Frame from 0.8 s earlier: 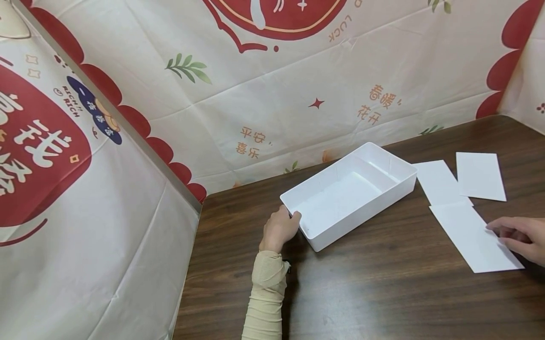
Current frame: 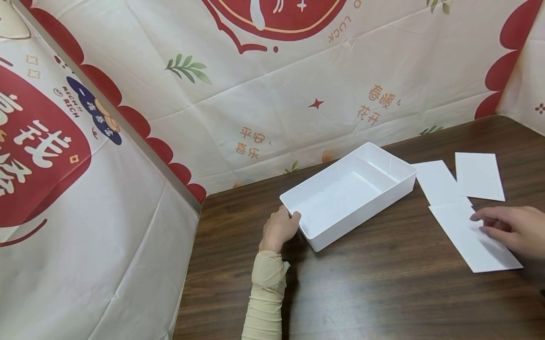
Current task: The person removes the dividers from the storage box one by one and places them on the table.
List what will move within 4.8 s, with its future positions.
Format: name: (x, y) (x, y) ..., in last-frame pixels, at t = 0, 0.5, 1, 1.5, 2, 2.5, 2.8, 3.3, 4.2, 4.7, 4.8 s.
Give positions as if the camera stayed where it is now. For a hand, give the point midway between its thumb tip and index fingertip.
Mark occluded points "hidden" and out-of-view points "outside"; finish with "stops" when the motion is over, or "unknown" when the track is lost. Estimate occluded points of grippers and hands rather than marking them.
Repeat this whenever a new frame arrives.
right hand: (485, 225) (460, 204) (433, 185) (405, 170) (390, 164) (389, 164) stops

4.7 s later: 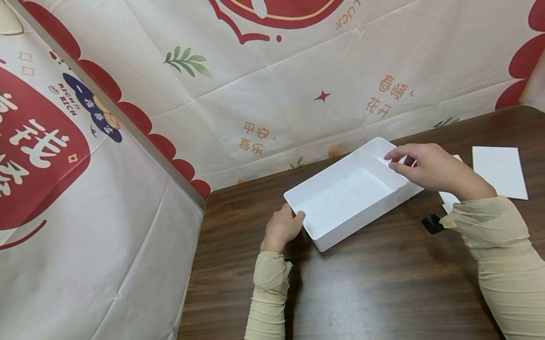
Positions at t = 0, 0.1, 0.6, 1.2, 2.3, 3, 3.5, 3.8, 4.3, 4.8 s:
right hand: (397, 164) (397, 164) (395, 165) (395, 165) (391, 170) stops

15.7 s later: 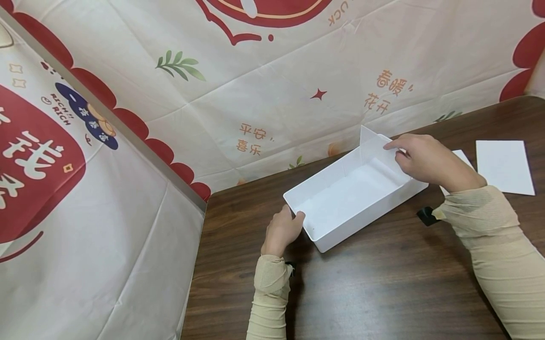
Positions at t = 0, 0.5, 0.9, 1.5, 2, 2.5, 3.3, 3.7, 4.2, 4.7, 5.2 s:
translucent white plastic divider: (384, 156) (386, 154) (386, 153) (387, 153) (388, 152) (389, 151) (391, 148) (405, 146) (437, 150) (481, 169) (533, 187)
right hand: (399, 150) (402, 148) (404, 147) (403, 146) (405, 146) (406, 145) (410, 143) (427, 143) (465, 148) (514, 165) outside

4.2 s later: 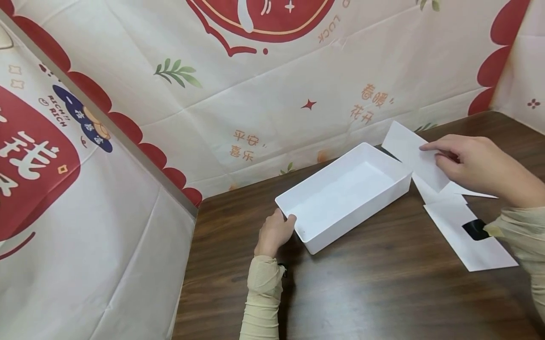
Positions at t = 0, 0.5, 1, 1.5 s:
translucent white plastic divider: (416, 156) (454, 173) (497, 189) hidden
right hand: (440, 154) (480, 170) (524, 182) unknown

